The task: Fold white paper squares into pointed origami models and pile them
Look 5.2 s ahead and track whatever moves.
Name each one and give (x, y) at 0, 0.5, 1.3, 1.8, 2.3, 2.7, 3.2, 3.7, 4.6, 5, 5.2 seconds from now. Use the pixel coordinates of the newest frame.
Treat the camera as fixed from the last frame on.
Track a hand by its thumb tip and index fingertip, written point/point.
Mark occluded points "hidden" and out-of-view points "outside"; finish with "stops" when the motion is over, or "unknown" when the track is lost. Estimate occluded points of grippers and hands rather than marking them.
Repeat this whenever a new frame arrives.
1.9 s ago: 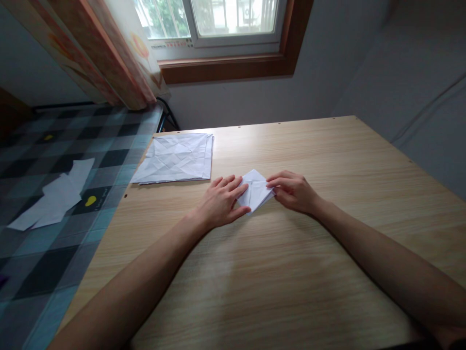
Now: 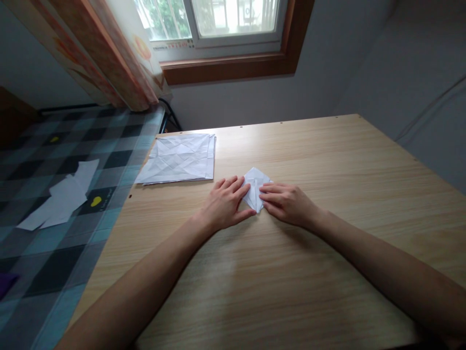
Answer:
left hand: (256, 213)/(250, 187) (255, 210)/(249, 187) (253, 208)/(252, 192) (254, 210)/(252, 193) (254, 210)/(251, 192) (253, 210)/(251, 191) (250, 209)/(246, 173) (254, 209)/(240, 201) (245, 196)/(244, 197) (242, 197)/(253, 194) (243, 203)/(248, 197)
right hand: (264, 204)/(257, 203) (257, 204)/(253, 203) (259, 205)/(256, 207) (263, 196)/(259, 190) (262, 203)/(255, 195) (261, 203)/(258, 184) (264, 207)/(257, 183) (270, 186)/(269, 190) (257, 203)/(248, 201) (261, 203)/(248, 189) (262, 203)/(252, 191)

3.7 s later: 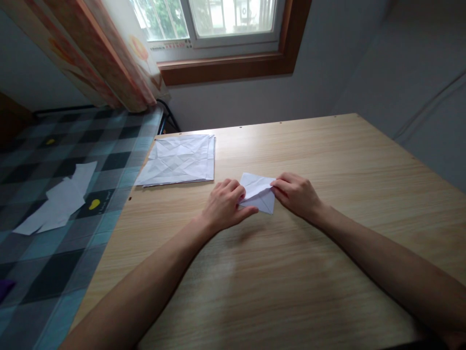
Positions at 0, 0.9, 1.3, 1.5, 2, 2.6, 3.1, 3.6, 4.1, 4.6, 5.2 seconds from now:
left hand: (257, 209)/(243, 202) (247, 197)/(246, 198) (245, 198)/(256, 195) (246, 204)/(251, 197) (243, 200)/(249, 197) (251, 204)/(253, 200) (253, 201)/(250, 200) (245, 190)/(246, 165) (241, 189)/(240, 193) (249, 191)/(246, 195) (267, 219)/(261, 201)
right hand: (273, 187)/(272, 190) (260, 204)/(250, 201) (263, 203)/(251, 190) (265, 203)/(254, 192) (269, 204)/(255, 193) (271, 208)/(260, 205) (269, 210)/(264, 212) (267, 212)/(264, 216) (266, 212)/(269, 215) (269, 190)/(267, 186) (279, 184)/(277, 175)

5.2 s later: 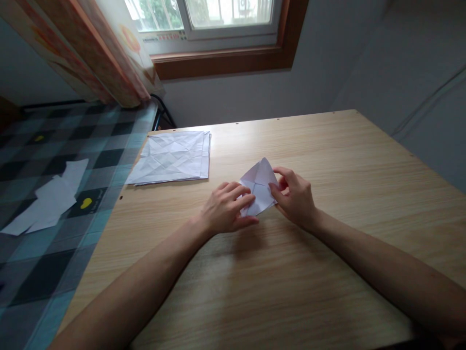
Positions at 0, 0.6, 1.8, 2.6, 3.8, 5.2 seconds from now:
left hand: (260, 220)/(254, 201) (248, 202)/(254, 198) (251, 206)/(255, 201) (254, 207)/(254, 202) (254, 202)/(255, 197) (259, 222)/(254, 191)
right hand: (272, 184)/(270, 174) (268, 203)/(261, 203) (265, 181)/(280, 157) (271, 180)/(269, 185) (254, 221)/(251, 181) (279, 190)/(268, 184)

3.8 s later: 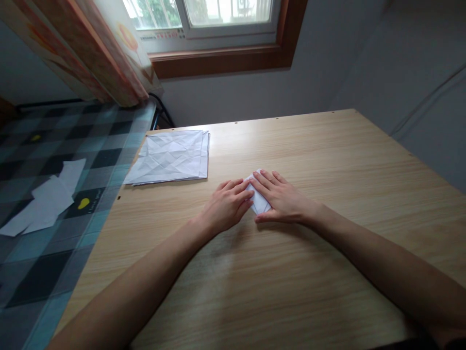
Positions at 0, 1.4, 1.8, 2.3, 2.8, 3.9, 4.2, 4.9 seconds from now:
small folded white origami paper: (258, 197) (259, 194) (258, 195) (258, 194) (250, 189) (261, 198) (253, 191) (254, 191)
left hand: (253, 202)/(254, 197) (257, 223)/(253, 191) (261, 222)/(249, 196) (254, 213)/(249, 197) (252, 208)/(248, 194) (257, 220)/(262, 194) (252, 205)/(255, 186) (253, 212)/(244, 181)
right hand: (253, 221)/(250, 181) (278, 190)/(267, 184) (267, 187)/(265, 174) (268, 181)/(269, 169) (267, 180)/(273, 167) (269, 189)/(261, 176) (260, 197)/(250, 181) (264, 209)/(260, 185)

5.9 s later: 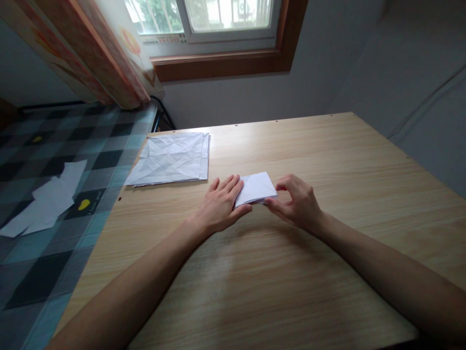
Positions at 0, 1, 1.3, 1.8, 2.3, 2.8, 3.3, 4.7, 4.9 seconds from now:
left hand: (251, 207)/(245, 183) (253, 210)/(244, 177) (255, 217)/(246, 174) (249, 204)/(243, 174) (250, 207)/(259, 191) (246, 205)/(254, 201) (258, 212)/(253, 176) (252, 199)/(247, 195) (252, 197)/(253, 190)
right hand: (267, 199)/(276, 196) (253, 222)/(253, 213) (249, 228)/(243, 208) (252, 220)/(245, 202) (254, 207)/(249, 198) (259, 209)/(251, 201) (260, 208)/(251, 201) (265, 207)/(265, 208) (266, 206)/(265, 207)

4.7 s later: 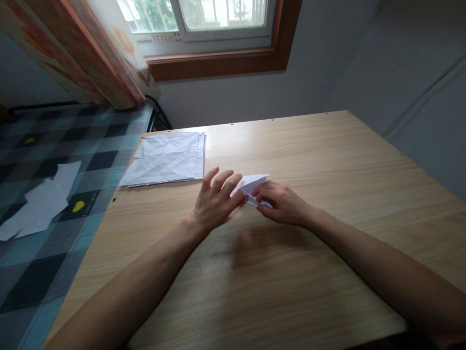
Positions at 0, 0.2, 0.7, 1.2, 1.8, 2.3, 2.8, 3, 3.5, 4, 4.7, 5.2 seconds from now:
left hand: (245, 198)/(241, 194) (245, 196)/(246, 188) (244, 193)/(239, 161) (249, 208)/(259, 202) (239, 193)/(235, 193) (241, 191)/(245, 186) (239, 190)/(242, 188) (236, 190)/(248, 186) (240, 187)/(245, 167) (237, 190)/(246, 171) (235, 187)/(238, 175) (238, 186)/(238, 179)
right hand: (258, 206)/(258, 207) (259, 204)/(259, 206) (257, 206)/(255, 204) (257, 207)/(252, 203) (258, 208)/(262, 211) (258, 207)/(257, 205) (254, 206)/(249, 208) (253, 207)/(248, 209) (254, 206)/(240, 201) (254, 210)/(240, 202) (252, 210)/(243, 196) (251, 210)/(244, 199)

